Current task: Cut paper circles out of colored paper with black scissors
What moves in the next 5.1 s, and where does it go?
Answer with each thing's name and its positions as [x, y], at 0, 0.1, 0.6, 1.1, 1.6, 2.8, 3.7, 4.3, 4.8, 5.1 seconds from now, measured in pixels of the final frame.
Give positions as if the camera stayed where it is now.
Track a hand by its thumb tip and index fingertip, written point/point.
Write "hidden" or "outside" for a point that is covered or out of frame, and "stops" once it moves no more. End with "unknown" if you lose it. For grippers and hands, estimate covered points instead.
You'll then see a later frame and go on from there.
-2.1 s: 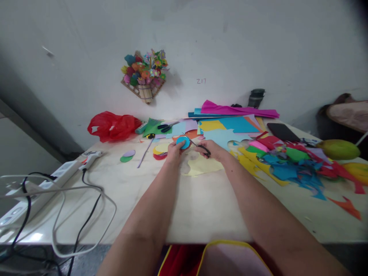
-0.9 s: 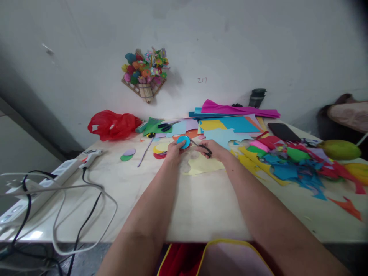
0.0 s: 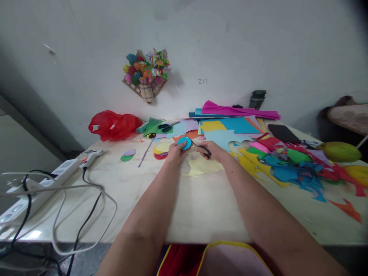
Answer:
right hand: [192, 150]/[201, 151] [192, 150]/[201, 151] [193, 150]/[200, 151] [193, 151]/[201, 151] [193, 151]/[201, 152] [191, 150]/[201, 151] [197, 149]/[203, 150] [204, 153]/[204, 152] [199, 142]/[197, 142] [197, 145]/[195, 137]

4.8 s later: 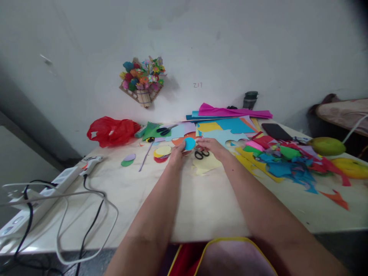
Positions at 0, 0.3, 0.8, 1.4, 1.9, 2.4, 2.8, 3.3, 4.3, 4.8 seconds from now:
black-handled scissors: [200, 153] [200, 153] [200, 153] [200, 153] [200, 153] [200, 153] [200, 153] [200, 153] [219, 141] [222, 143]
blue paper circle: [190, 144] [190, 145] [194, 139] [198, 137] [194, 140] [190, 144] [193, 145] [185, 139] [191, 143] [195, 144]
pale yellow paper circle: hidden hidden [193, 146] [168, 146] [165, 150] stops
left hand: [187, 140]/[188, 144] [188, 141]/[189, 144] [192, 146]/[191, 147] [165, 145]/[165, 145] [175, 140]/[175, 141] [190, 143]/[186, 148] [192, 145]/[188, 150] [182, 139]/[179, 145] [188, 142]/[184, 146] [190, 144]/[189, 145]
right hand: [197, 143]/[195, 144] [195, 147]/[193, 139] [194, 142]/[194, 142] [198, 141]/[198, 141] [197, 145]/[195, 139] [195, 146]/[193, 141] [195, 144]/[196, 147] [200, 147]/[202, 145] [220, 145]/[222, 141] [204, 154]/[210, 148]

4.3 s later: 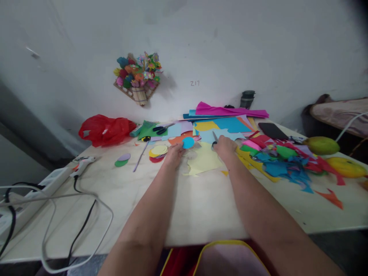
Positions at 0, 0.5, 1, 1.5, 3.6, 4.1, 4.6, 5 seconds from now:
blue paper circle: [188, 143] [191, 143] [196, 147] [180, 137] [194, 143] stops
pale yellow paper sheet: [202, 161] [202, 161] [201, 164] [200, 148] [191, 143] stops
left hand: [184, 142]/[181, 145] [187, 144]/[186, 144] [191, 146]/[189, 147] [177, 137]/[175, 142] [190, 140]/[186, 147] [192, 143]/[186, 150] [193, 146]/[186, 153] [193, 146]/[186, 153]
right hand: [217, 144]/[219, 141] [201, 153]/[207, 148] [198, 155]/[197, 144] [208, 134]/[208, 138] [193, 140]/[198, 141] stops

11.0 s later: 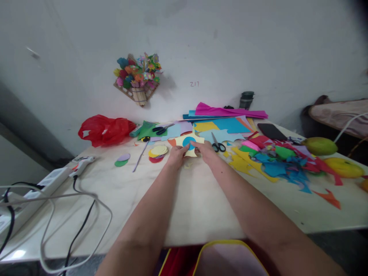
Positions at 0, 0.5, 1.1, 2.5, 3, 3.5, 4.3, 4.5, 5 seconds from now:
black-handled scissors: [217, 143] [216, 142] [217, 133] [204, 154] [200, 155] [200, 156] [206, 146] [204, 147] [199, 147]
blue paper circle: [189, 143] [184, 143] [183, 143] [181, 143] [182, 145] [181, 144] [176, 140] stops
pale yellow paper sheet: [190, 144] [185, 144] [184, 145] [181, 147] [183, 148] [181, 146] [175, 142] stops
left hand: [192, 144]/[185, 151] [186, 143]/[180, 149] [183, 143]/[176, 151] [180, 144]/[174, 148] [182, 145]/[174, 150] [181, 143]/[176, 147] [179, 140]/[176, 142] stops
right hand: [190, 140]/[194, 142] [217, 146]/[218, 144] [215, 140]/[217, 134] [203, 157]/[204, 159] [196, 161]/[199, 160] [199, 162]/[205, 159] [203, 146]/[206, 150] [202, 148]/[204, 152] [195, 144]/[198, 151]

